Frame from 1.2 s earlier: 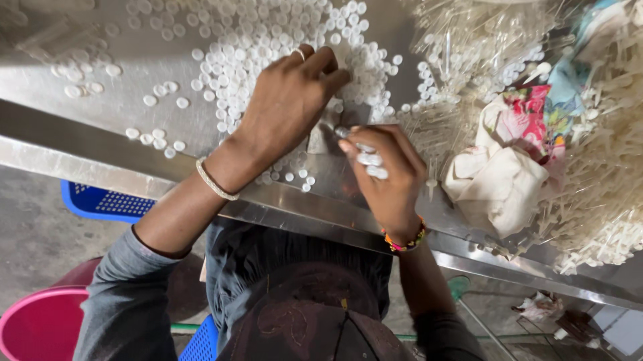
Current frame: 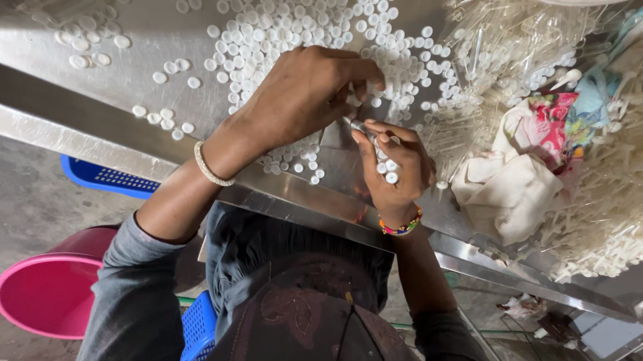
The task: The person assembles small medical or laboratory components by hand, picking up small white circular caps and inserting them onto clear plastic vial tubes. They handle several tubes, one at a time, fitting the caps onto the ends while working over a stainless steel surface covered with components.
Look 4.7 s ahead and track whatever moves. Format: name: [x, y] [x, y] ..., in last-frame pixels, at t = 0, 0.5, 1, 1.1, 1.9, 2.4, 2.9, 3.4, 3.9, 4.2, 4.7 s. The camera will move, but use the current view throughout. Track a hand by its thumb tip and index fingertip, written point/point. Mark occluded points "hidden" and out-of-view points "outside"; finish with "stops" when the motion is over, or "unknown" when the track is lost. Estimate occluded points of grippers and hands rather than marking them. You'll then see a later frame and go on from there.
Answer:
bunch of clear tubes with white caps: [387, 163] [499, 180] [431, 148] [440, 175] [394, 153] [402, 154] [481, 46] [452, 120] [405, 161] [397, 158] hidden
small white cap: hidden hidden hidden hidden hidden hidden hidden [399, 124] [376, 124] hidden hidden
left hand: [360, 101]/[380, 84] [360, 84]/[361, 69] [377, 137]/[390, 123] [375, 141]/[381, 125] [367, 88]/[368, 80] [350, 67]/[367, 56] [357, 53]/[354, 38] [395, 122]/[398, 116] [373, 105]/[392, 81] [366, 83]/[381, 59] [362, 50]/[367, 30]
right hand: [356, 132]/[384, 135] [465, 148]/[486, 146] [407, 134]/[427, 116] [404, 143]/[430, 132] [369, 124]/[393, 129] [370, 125]/[397, 129] [484, 46]/[494, 29] [428, 96]/[438, 73] [382, 133]/[398, 127] [378, 129]/[395, 123] unknown

